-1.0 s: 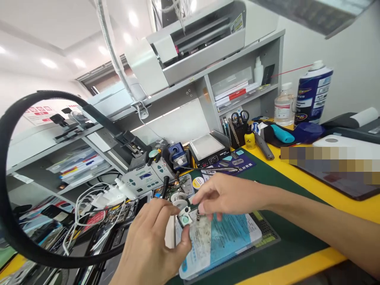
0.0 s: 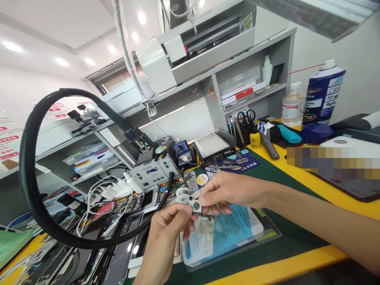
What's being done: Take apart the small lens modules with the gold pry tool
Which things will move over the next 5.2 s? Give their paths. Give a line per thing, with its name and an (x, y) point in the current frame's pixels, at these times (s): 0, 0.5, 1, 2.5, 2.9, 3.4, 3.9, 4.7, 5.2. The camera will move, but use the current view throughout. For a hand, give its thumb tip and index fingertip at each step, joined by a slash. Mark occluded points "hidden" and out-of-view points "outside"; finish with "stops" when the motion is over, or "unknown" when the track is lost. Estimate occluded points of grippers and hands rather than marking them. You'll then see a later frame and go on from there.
silver dual-lens camera module with flex cable: (195, 206) (195, 207) (197, 207) (185, 203) (183, 204) (194, 227) (194, 230) (186, 234) (191, 223)
left hand: (193, 206)/(196, 218) (193, 211)/(196, 229) (194, 212)/(197, 227) (183, 213)/(175, 196) (178, 216)/(171, 198) (175, 232)/(187, 242) (178, 234)/(189, 246) (176, 233)/(183, 236) (180, 229)/(187, 225)
right hand: (197, 205)/(206, 215) (196, 204)/(205, 213) (196, 204)/(208, 212) (198, 195)/(197, 203) (200, 197)/(196, 204) (206, 205)/(198, 210) (206, 208)/(197, 209) (202, 207)/(193, 206) (203, 219)/(192, 225)

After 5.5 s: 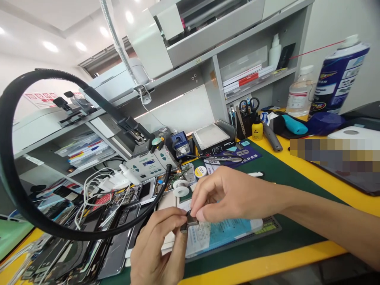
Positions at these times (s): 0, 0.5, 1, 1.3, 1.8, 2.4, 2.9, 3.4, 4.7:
silver dual-lens camera module with flex cable: (190, 219) (191, 221) (194, 222) (188, 220) (185, 201) (188, 195) (174, 174) (172, 181) (177, 191)
gold pry tool: (262, 183) (262, 183) (262, 183) (262, 183) (262, 183) (262, 183) (262, 183) (244, 174) hidden
left hand: (178, 224)/(185, 221) (179, 226)/(186, 222) (180, 228)/(188, 224) (183, 224)/(185, 220) (187, 209)/(184, 196) (189, 205)/(185, 192) (173, 177)/(182, 171) (167, 180)/(179, 179) (170, 188)/(187, 188)
right hand: (200, 222)/(192, 223) (201, 226)/(195, 224) (201, 220)/(195, 223) (206, 228)/(188, 222) (194, 204)/(193, 210) (188, 195)/(189, 199) (238, 173)/(241, 180) (251, 180)/(250, 183) (193, 165)/(195, 177)

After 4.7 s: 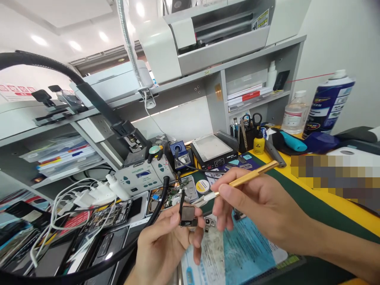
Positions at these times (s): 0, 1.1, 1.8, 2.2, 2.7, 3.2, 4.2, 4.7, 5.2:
silver dual-lens camera module with flex cable: (188, 216) (190, 219) (193, 220) (193, 222) (194, 223) (194, 225) (191, 219) (190, 219) (187, 218)
gold pry tool: hidden hidden hidden hidden hidden hidden (228, 188) (237, 195) (234, 194)
left hand: (181, 212)/(200, 211) (183, 219)/(204, 217) (187, 219)/(206, 222) (188, 220)/(207, 225) (187, 221)/(208, 226) (187, 223)/(209, 229) (186, 213)/(205, 221) (185, 213)/(205, 220) (183, 212)/(203, 217)
right hand: (218, 185)/(216, 199) (218, 192)/(217, 206) (213, 188)/(222, 210) (213, 186)/(220, 205) (213, 187)/(218, 200) (212, 186)/(215, 202) (215, 183)/(215, 196) (226, 190)/(221, 194) (221, 187)/(221, 196)

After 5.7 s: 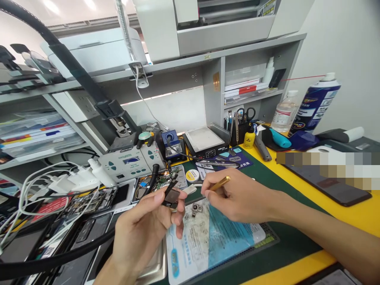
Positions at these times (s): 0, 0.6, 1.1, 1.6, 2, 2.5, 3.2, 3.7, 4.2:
silver dual-lens camera module with flex cable: (172, 197) (171, 198) (171, 197) (171, 198) (171, 198) (170, 198) (170, 196) (184, 201) (186, 196)
gold pry tool: (217, 186) (219, 184) (219, 177) (219, 181) (223, 183) (223, 173) (221, 165) (215, 181) (218, 180)
left hand: (167, 194)/(187, 196) (166, 192)/(185, 197) (166, 193)/(186, 196) (166, 194)/(185, 197) (165, 193)/(185, 196) (163, 193)/(185, 196) (166, 190)/(187, 196) (187, 208)/(187, 190) (196, 205)/(182, 179)
right hand: (211, 195)/(213, 203) (212, 195)/(215, 203) (211, 185)/(212, 194) (214, 188)/(217, 196) (220, 191)/(225, 201) (215, 180)/(219, 191) (201, 167)/(203, 182) (193, 193)/(193, 192) (195, 195)/(193, 187)

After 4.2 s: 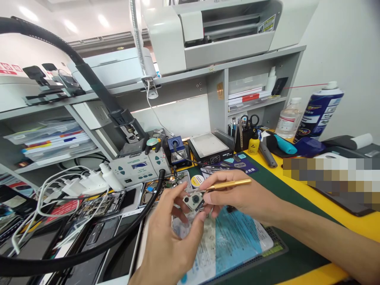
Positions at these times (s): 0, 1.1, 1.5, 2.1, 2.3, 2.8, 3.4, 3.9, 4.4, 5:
gold pry tool: (224, 185) (228, 184) (229, 184) (229, 185) (229, 186) (228, 187) (232, 191) (241, 174) (240, 197) (234, 182)
dark camera module: (232, 208) (232, 208) (232, 208) (232, 208) (232, 208) (232, 208) (232, 208) (232, 208) (232, 204) (223, 193)
left hand: (204, 210)/(190, 184) (206, 218)/(201, 196) (207, 218)/(201, 197) (207, 217)/(200, 196) (209, 216)/(199, 196) (208, 216)/(200, 193) (205, 215)/(200, 195) (200, 203)/(189, 185) (201, 208)/(193, 188) (203, 211)/(197, 191)
right hand: (202, 200)/(200, 192) (208, 207)/(202, 196) (208, 207)/(204, 194) (206, 209)/(203, 194) (206, 210)/(202, 194) (205, 209)/(200, 192) (204, 213)/(201, 195) (235, 182)/(226, 186) (241, 209)/(227, 202) (226, 203)/(220, 192)

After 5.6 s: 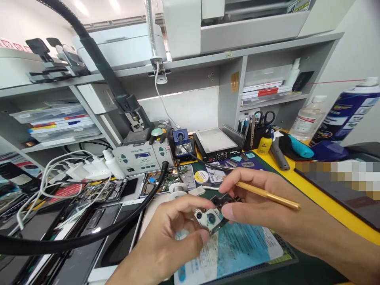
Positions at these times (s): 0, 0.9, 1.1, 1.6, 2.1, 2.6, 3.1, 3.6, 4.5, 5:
silver dual-lens camera module with flex cable: (208, 219) (208, 216) (207, 216) (202, 211) (181, 210) (182, 214) (184, 216) (184, 216) hidden hidden
gold pry tool: (258, 192) (256, 190) (260, 172) (247, 187) (247, 185) (246, 185) (248, 185) (256, 175) (264, 163) (260, 158)
dark camera module: (223, 203) (222, 199) (231, 181) (239, 202) (238, 202) (239, 204) (240, 204) (245, 205) (255, 206) (255, 206)
left hand: (211, 233)/(214, 209) (213, 234)/(212, 207) (213, 232)/(213, 207) (207, 224)/(208, 203) (184, 217)/(187, 201) (184, 220)/(185, 208) (183, 225)/(186, 207) (176, 234)/(177, 204) (234, 181)/(230, 178) (222, 169)/(209, 179)
right hand: (221, 216)/(223, 196) (219, 212)/(222, 195) (228, 189)/(230, 181) (245, 214)/(236, 204) (245, 216)/(235, 201) (246, 217)/(235, 202) (247, 217)/(241, 205) (246, 202)/(242, 196) (232, 167)/(225, 176) (232, 159)/(227, 169)

